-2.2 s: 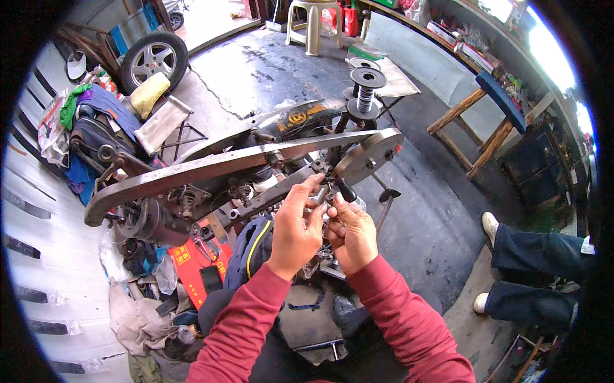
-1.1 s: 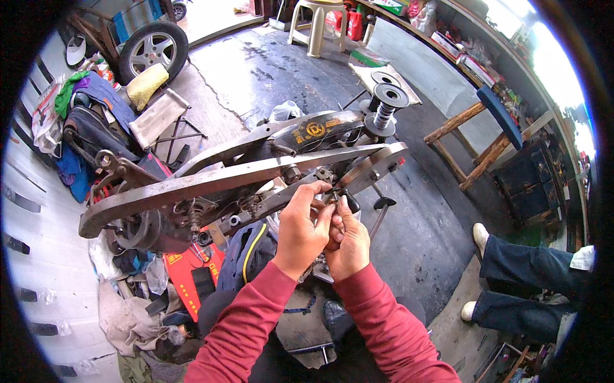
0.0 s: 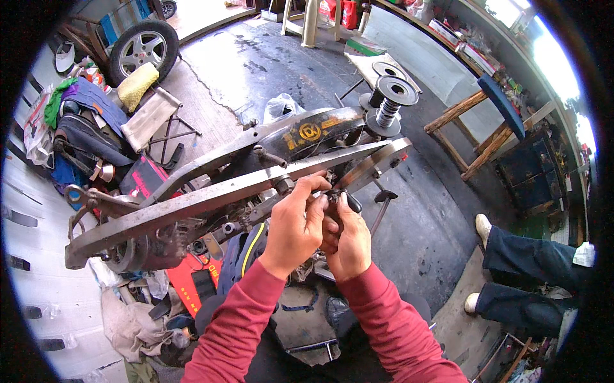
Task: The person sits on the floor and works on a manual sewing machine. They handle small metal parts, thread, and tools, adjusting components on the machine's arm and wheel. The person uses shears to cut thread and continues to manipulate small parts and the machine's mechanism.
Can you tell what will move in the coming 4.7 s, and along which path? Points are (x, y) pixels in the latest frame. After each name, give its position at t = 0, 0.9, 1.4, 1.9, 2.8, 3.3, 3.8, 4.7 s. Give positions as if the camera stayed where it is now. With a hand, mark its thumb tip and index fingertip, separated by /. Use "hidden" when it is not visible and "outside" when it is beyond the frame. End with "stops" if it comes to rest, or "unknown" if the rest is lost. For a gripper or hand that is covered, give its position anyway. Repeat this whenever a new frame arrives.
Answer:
left hand: (320, 198)/(324, 187) (324, 197)/(333, 187) (314, 193)/(332, 193) (318, 194)/(330, 190) (318, 191)/(334, 185) (301, 203)/(312, 185) (305, 205)/(319, 190) (327, 202)/(327, 197)
right hand: (346, 193)/(324, 202) (340, 193)/(328, 212) (339, 196)/(324, 209) (341, 194)/(327, 206) (343, 195)/(332, 205) (339, 208)/(332, 213) (342, 213)/(342, 212) (345, 199)/(346, 198)

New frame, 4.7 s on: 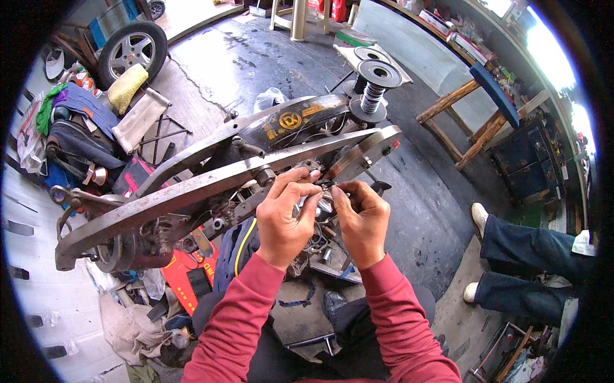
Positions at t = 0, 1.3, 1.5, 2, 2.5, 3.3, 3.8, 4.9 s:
left hand: (316, 194)/(316, 189) (299, 196)/(316, 184) (309, 201)/(318, 192) (312, 180)/(305, 188) (309, 181)/(303, 186) (309, 184)/(304, 187) (309, 180)/(304, 183) (314, 183)/(306, 182)
right hand: (335, 190)/(336, 190) (315, 209)/(317, 205) (305, 227)/(305, 219) (351, 211)/(367, 199) (346, 184)/(351, 179) (392, 147)/(397, 148) (353, 183)/(359, 182) (349, 196)/(347, 185)

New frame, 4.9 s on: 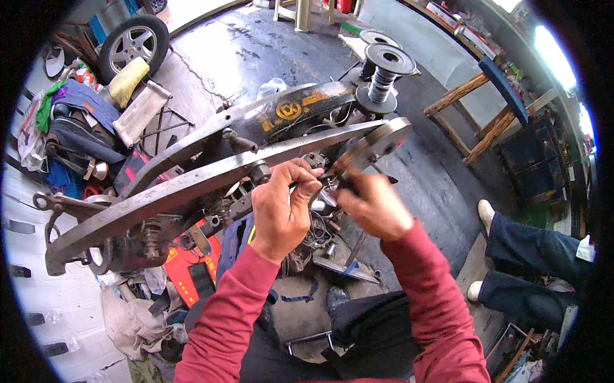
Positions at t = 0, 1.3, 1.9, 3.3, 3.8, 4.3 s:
right hand: (354, 191)/(353, 179) (380, 162)/(377, 155) (359, 187)/(358, 178) (384, 160)/(381, 160) (391, 155)/(388, 154) (367, 180)/(366, 174)

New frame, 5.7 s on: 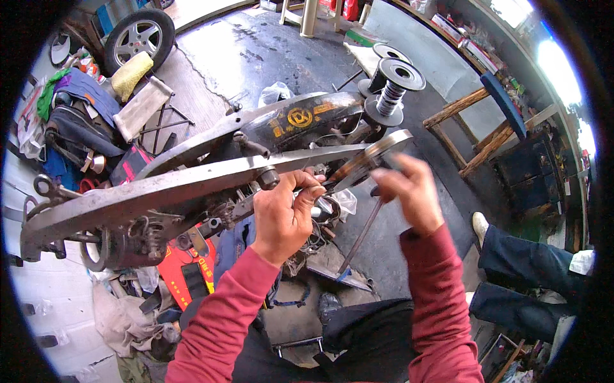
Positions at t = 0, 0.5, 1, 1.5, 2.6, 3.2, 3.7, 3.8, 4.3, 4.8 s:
right hand: (378, 180)/(373, 175) (388, 164)/(385, 168) (396, 163)/(393, 161) (394, 159)/(391, 160) (356, 190)/(368, 186) (318, 227)/(322, 201) (325, 218)/(329, 199) (331, 217)/(334, 198) (336, 209)/(329, 199) (328, 263)/(333, 260)

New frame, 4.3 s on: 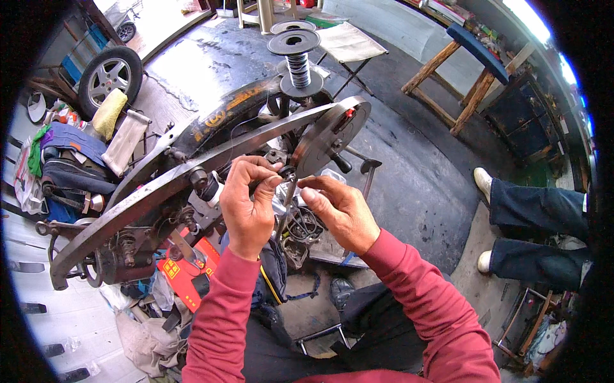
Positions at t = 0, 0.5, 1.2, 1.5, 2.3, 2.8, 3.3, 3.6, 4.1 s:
right hand: (305, 194)/(302, 185) (309, 249)/(316, 245) (383, 295)/(376, 293) (388, 375)/(359, 363) (337, 181)/(353, 162) (339, 170)/(338, 162) (347, 147)/(348, 148) (332, 180)/(333, 175) (342, 161)/(341, 161)

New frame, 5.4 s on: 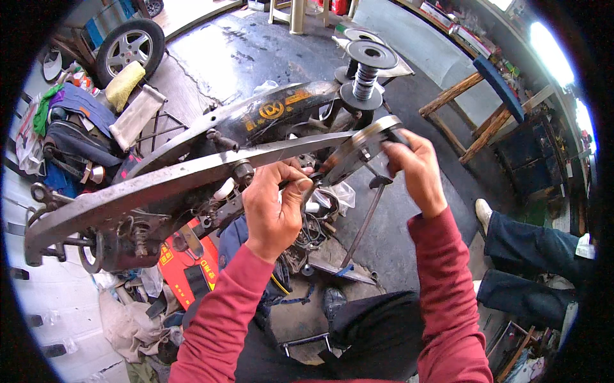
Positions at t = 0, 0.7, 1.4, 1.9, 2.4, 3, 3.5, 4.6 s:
small spool of white thread: hidden hidden hidden hidden hidden hidden (319, 207) (312, 189)
right hand: (379, 157)/(374, 157) (338, 197)/(336, 189) (383, 148)/(375, 146) (376, 157)/(375, 157) (360, 174)/(359, 171) (340, 196)/(332, 187) (353, 178)/(347, 177) (303, 211)/(300, 196)

